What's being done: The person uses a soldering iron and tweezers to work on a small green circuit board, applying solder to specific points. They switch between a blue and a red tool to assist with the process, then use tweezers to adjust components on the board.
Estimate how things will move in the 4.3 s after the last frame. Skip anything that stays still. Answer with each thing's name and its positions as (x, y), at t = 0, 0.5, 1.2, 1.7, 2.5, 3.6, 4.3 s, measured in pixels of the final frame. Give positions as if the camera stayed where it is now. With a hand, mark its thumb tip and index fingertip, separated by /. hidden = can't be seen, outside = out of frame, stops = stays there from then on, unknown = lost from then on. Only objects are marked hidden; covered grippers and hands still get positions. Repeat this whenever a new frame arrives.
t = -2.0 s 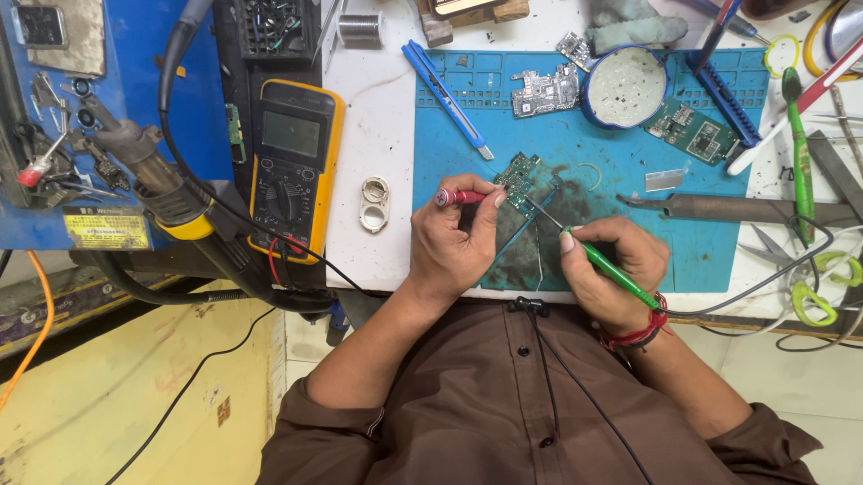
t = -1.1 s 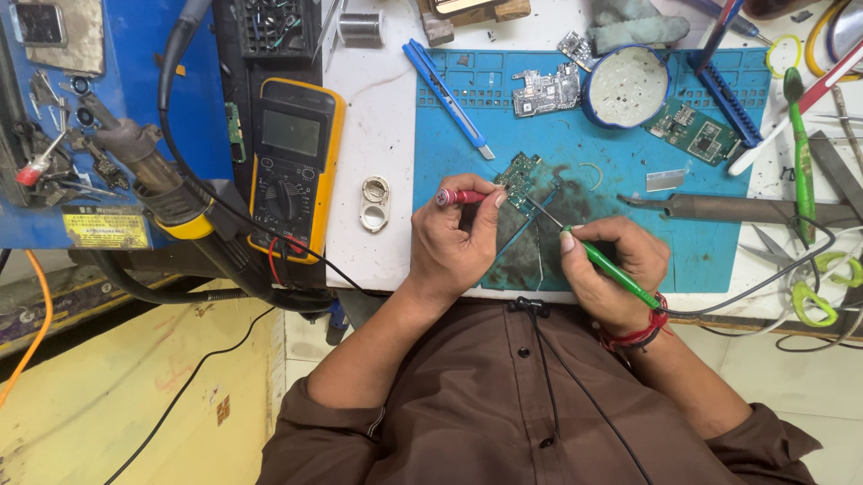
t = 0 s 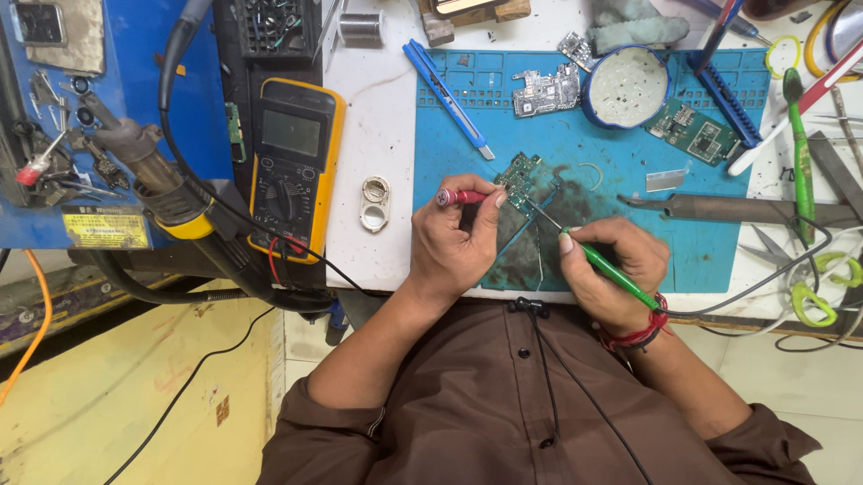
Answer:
green-handled soldering iron: (600, 263) (599, 262) (600, 261) (600, 263) (615, 260) (564, 239) (613, 257)
red precision screwdriver: (467, 197) (466, 197) (467, 196) (466, 197) (468, 197) (443, 213) (474, 198)
small green circuit board with a long narrow arm: (523, 186) (523, 186) (523, 186) (523, 186) (523, 186) (515, 222) (530, 191)
left hand: (499, 194)/(490, 190) (500, 193)/(491, 190) (499, 194)/(490, 190) (499, 193)/(490, 189) (502, 195)/(493, 193) (466, 210)/(461, 202) (504, 196)/(492, 188)
right hand: (566, 236)/(578, 234) (567, 235)/(579, 233) (567, 233)/(579, 233) (566, 235)/(577, 235) (581, 231)/(583, 216) (532, 247)/(541, 197) (588, 242)/(599, 233)

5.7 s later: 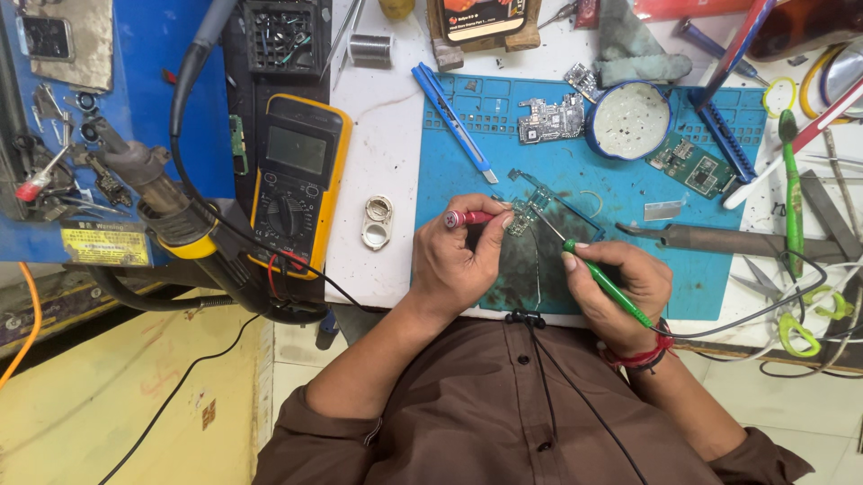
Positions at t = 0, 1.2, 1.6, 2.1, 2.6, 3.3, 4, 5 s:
green-handled soldering iron: (599, 276) (597, 277) (597, 277) (598, 276) (598, 277) (616, 266) (602, 287) (593, 293)
right hand: (571, 256)/(581, 247) (570, 256)/(580, 248) (570, 257)/(580, 248) (570, 256)/(580, 247) (569, 256)/(579, 247) (588, 247)/(599, 226) (575, 264)/(581, 254) (568, 269)/(578, 266)

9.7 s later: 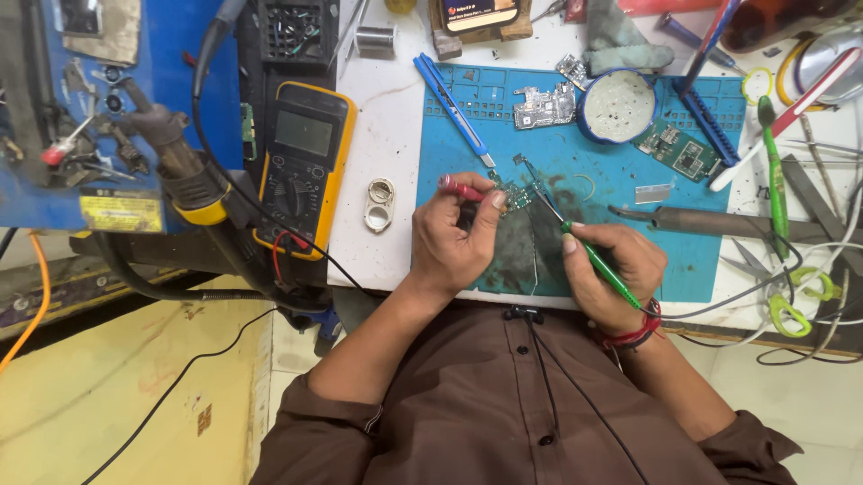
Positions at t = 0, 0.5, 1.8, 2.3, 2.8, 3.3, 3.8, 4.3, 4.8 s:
green-handled soldering iron: (595, 257) (597, 257) (671, 271) (834, 167) (750, 209) (643, 263) (685, 246) (583, 281) (591, 271)
red precision screwdriver: (467, 191) (437, 161) stops
metal tweezers: hidden hidden hidden hidden outside (570, 261) (517, 248) (493, 239) (497, 236)
left hand: (499, 193)/(489, 187) (462, 177)/(431, 143) outside outside (552, 358)/(567, 328) (550, 290)/(563, 243) (494, 252)/(520, 239) (484, 241)/(501, 225) (498, 249)/(499, 224)
right hand: (569, 237)/(578, 230) (575, 238)/(584, 228) (652, 233)/(660, 216) (832, 177)/(834, 149) outside (618, 268)/(638, 241) (675, 241)/(677, 219) (545, 261)/(562, 266) (544, 256)/(570, 260)

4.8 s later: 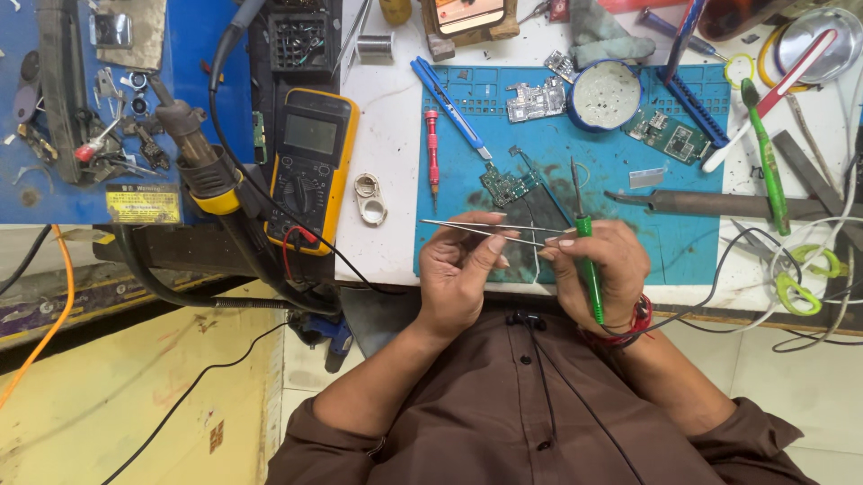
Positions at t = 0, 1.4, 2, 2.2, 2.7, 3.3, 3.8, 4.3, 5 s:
green-handled soldering iron: (588, 256) (642, 227) (596, 229) (597, 227) (597, 228) (593, 228) (594, 237) (580, 244) (573, 247)
metal tweezers: (496, 229) (472, 191) (559, 81) (565, 79) (575, 79) (541, 77) (449, 204) (456, 201) (449, 206)
left hand: (499, 242)/(498, 218) (502, 198)/(498, 178) (582, 79)/(584, 63) (593, 73)/(595, 57) (596, 75)/(597, 62) (565, 77)/(562, 68) (469, 199)/(465, 195) (475, 197)/(471, 196) (469, 201)/(463, 196)
right hand: (543, 247)/(567, 245) (614, 220)/(625, 202) (585, 220)/(582, 198) (586, 219)/(582, 196) (586, 219)/(582, 196) (584, 221)/(581, 198) (577, 223)/(582, 208) (560, 227)/(569, 221) (552, 229)/(560, 225)

